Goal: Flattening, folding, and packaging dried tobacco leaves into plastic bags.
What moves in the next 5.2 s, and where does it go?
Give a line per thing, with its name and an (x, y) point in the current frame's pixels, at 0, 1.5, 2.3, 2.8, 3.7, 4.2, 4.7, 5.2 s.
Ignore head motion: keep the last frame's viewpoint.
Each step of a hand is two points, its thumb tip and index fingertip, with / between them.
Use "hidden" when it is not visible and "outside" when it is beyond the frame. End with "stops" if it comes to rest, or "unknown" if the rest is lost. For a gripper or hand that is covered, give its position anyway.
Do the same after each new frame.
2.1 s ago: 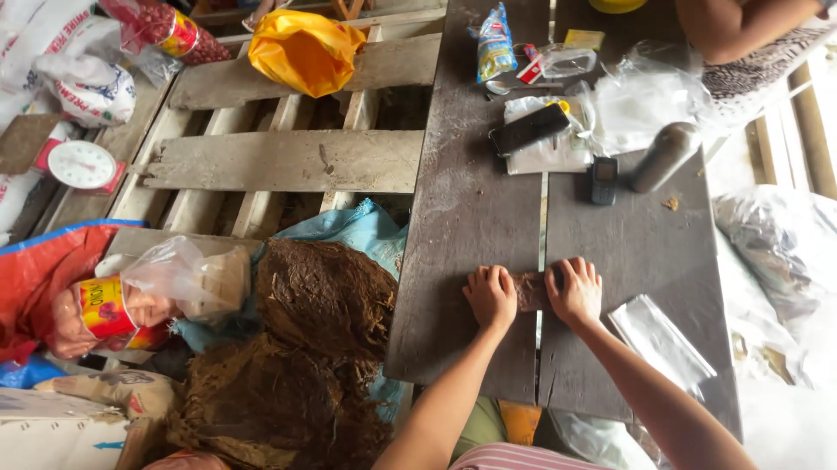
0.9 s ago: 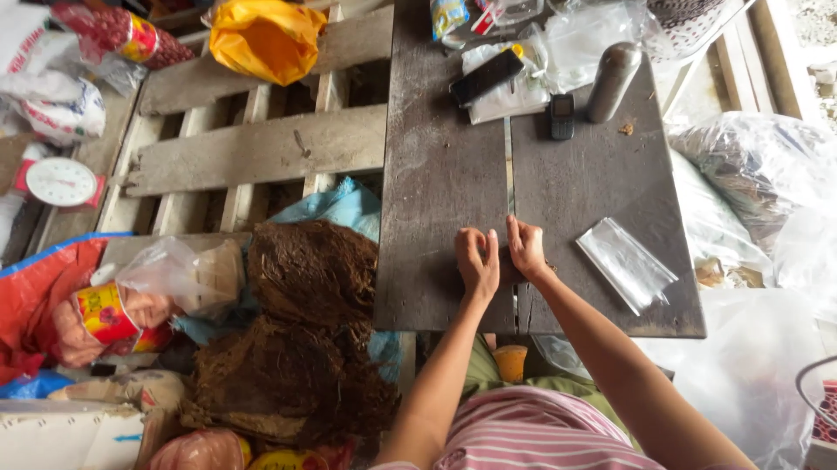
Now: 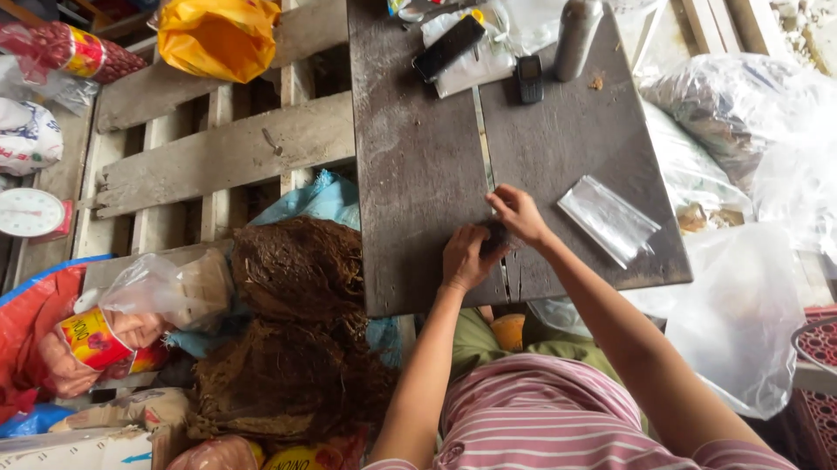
folded brown tobacco bundle: (493, 238) (457, 215) stops
clear plastic bag: hidden (548, 207) (493, 177) (491, 180) (469, 184) (472, 195) (448, 184) (448, 184)
left hand: (498, 239)/(482, 241) (544, 224)/(540, 216) (407, 170)/(417, 170) (424, 186)/(413, 176) (509, 209)/(506, 208) (476, 214)/(479, 212) (443, 222)/(451, 212) (443, 222)/(451, 213)
right hand: (490, 196)/(495, 206) (541, 174)/(545, 197) (565, 165)/(566, 164) (571, 161)/(569, 167) (506, 199)/(512, 211) (506, 215)/(509, 202) (549, 118)/(533, 86) (546, 106)/(532, 78)

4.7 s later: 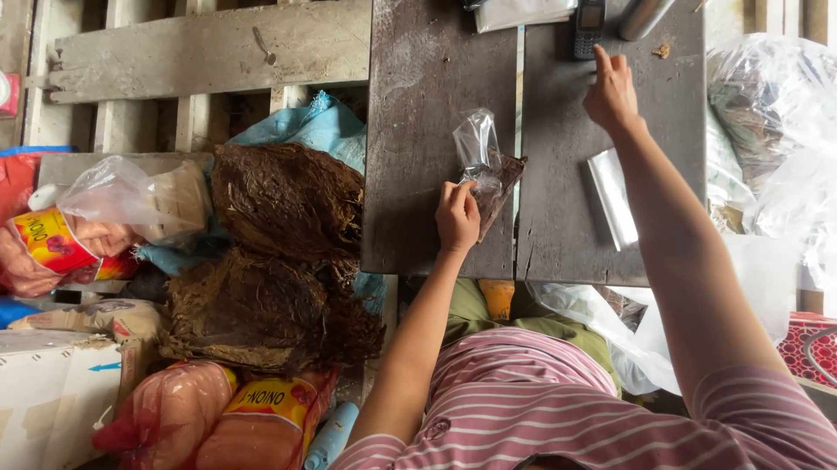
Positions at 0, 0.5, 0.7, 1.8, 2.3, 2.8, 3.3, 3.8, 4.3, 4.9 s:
clear plastic bag: (477, 150) (477, 149) (478, 150) (545, 181) (570, 195) (605, 228) (603, 223) (593, 240) stops
left hand: (463, 192)/(474, 182) (463, 192)/(474, 184) (463, 190)/(473, 183) (532, 227)/(571, 206) (575, 264)/(623, 257) (599, 318)/(646, 326) (593, 316)/(640, 316) (508, 209)/(504, 200) (497, 206)/(499, 205) (495, 203)/(501, 205)
right hand: (606, 89)/(597, 44) (607, 74)/(599, 33) (584, 82)/(596, 34) (540, 186)/(541, 166) (554, 159)/(557, 130) (593, 144)/(597, 118) (627, 151)/(609, 125) (608, 170)/(568, 144) (603, 175)/(559, 149) (599, 179)/(551, 158)

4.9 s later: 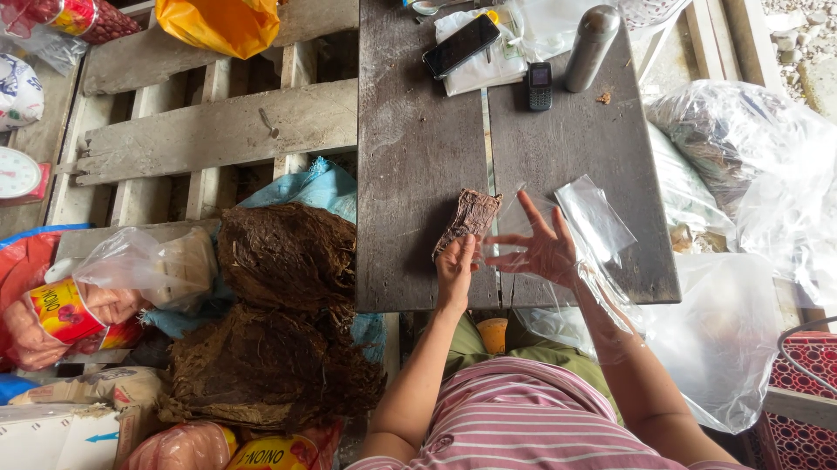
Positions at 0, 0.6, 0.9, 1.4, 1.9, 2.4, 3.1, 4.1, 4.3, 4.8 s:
folded brown tobacco bundle: (468, 221) (468, 221) (468, 221) (468, 221) (468, 221) (468, 221) (482, 216) (472, 245) (467, 248) (473, 259)
clear plastic bag: (565, 264) (549, 278) (538, 262) (498, 210) (503, 181) (509, 164) (506, 182) (499, 148) (490, 170) (490, 170)
left hand: (474, 236)/(480, 238) (483, 240)/(488, 243) (456, 226)/(464, 227) (433, 178)/(440, 179) (470, 152)/(454, 121) (520, 249)/(523, 245) (482, 236)/(468, 211) (477, 264)/(456, 251) (473, 267)/(454, 260) (474, 259)/(466, 254)
right hand: (558, 206)/(517, 193) (530, 227)/(492, 222) (556, 228)/(512, 224) (564, 257)/(566, 237) (540, 249)/(532, 236) (530, 232)/(526, 223) (539, 238)/(532, 215) (533, 160)/(538, 133) (528, 220)/(541, 193) (480, 252)/(477, 243)

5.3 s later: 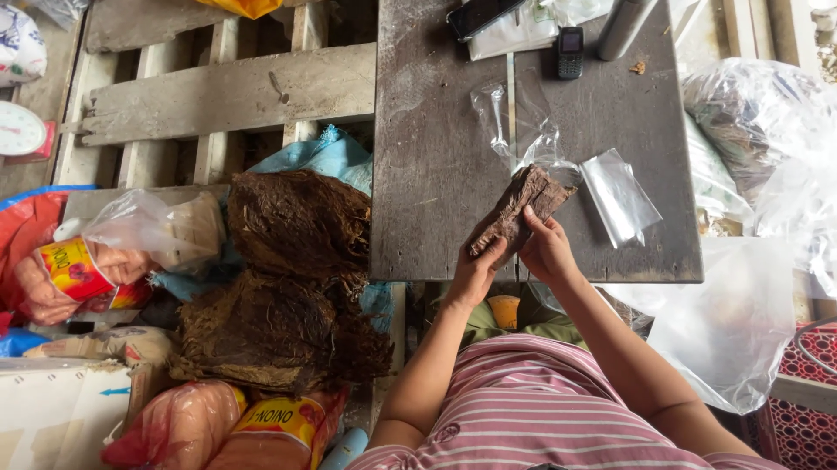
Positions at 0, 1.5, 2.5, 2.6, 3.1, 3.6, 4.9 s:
folded brown tobacco bundle: (519, 215) (519, 215) (483, 218) (479, 216) (476, 184) stops
clear plastic bag: (517, 127) (517, 127) (499, 157) (496, 163) (480, 191) (480, 198) (471, 195)
left hand: (508, 239)/(499, 216) (497, 253)/(512, 234) (476, 226)/(477, 224) (480, 229)/(475, 217) (476, 225)/(469, 214) (485, 211)/(476, 215) (421, 235)/(412, 215)
right hand: (525, 208)/(520, 208) (528, 190)/(521, 167) (516, 229)/(480, 190) (514, 233)/(477, 193) (505, 255)/(453, 230) (484, 287)/(453, 273) (480, 222)/(476, 222)

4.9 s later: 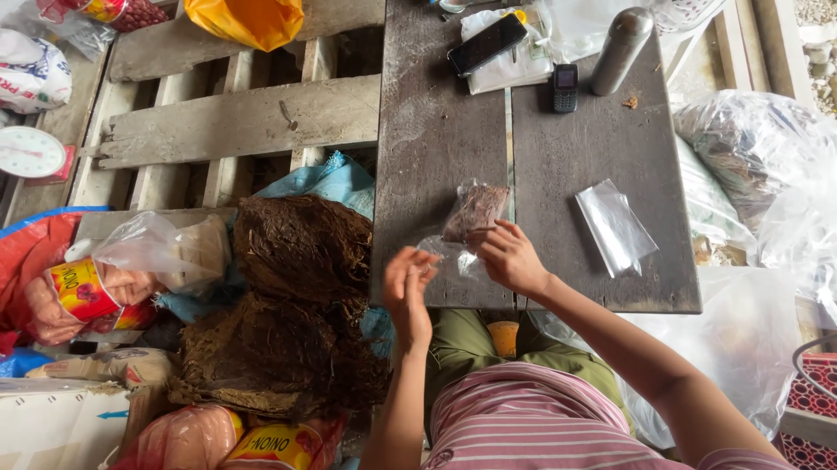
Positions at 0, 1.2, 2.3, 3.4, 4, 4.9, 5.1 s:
folded brown tobacco bundle: (476, 214) (500, 330) (500, 263) (517, 311) (516, 318) (516, 312) (524, 311)
clear plastic bag: (468, 228) (505, 316) (486, 256) (500, 288) (514, 309) (552, 287) (559, 287)
left hand: (420, 265)/(412, 245) (523, 301)/(519, 313) (486, 231)/(500, 225) (500, 259)/(521, 267) (556, 321)/(557, 322) (530, 298)/(545, 245) (536, 298)/(546, 244)
right hand: (479, 252)/(475, 252) (490, 282)/(494, 265) (479, 286)/(472, 246) (491, 277)/(499, 242) (490, 297)/(495, 286) (690, 234)/(593, 188) (682, 237)/(585, 194)

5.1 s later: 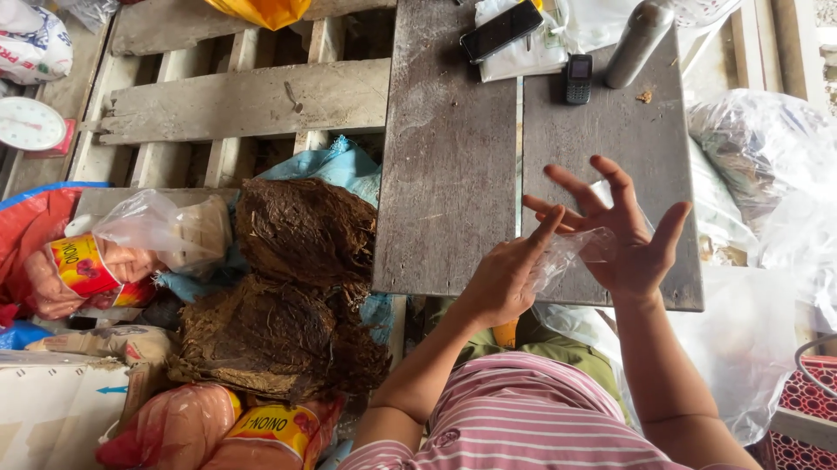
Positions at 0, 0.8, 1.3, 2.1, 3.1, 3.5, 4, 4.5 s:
folded brown tobacco bundle: (526, 285) (542, 289) (553, 312) (543, 303) (545, 299) (545, 277) (508, 253) (482, 235)
clear plastic bag: (562, 258) (542, 267) (547, 288) (548, 280) (553, 260) (541, 269) (563, 224) (477, 206)
left hand: (537, 274)/(551, 217) (550, 269)/(552, 288) (562, 299)/(564, 298) (566, 298)/(556, 310) (569, 282)/(572, 290) (578, 281)/(568, 291) (543, 251)/(543, 257) (483, 194)/(491, 202)
right hand: (689, 207)/(594, 164) (532, 299)/(537, 237) (538, 256)/(539, 257) (532, 270)/(536, 276) (541, 263)/(556, 185) (517, 261)/(520, 260) (560, 191)/(579, 185) (480, 256)/(475, 220)

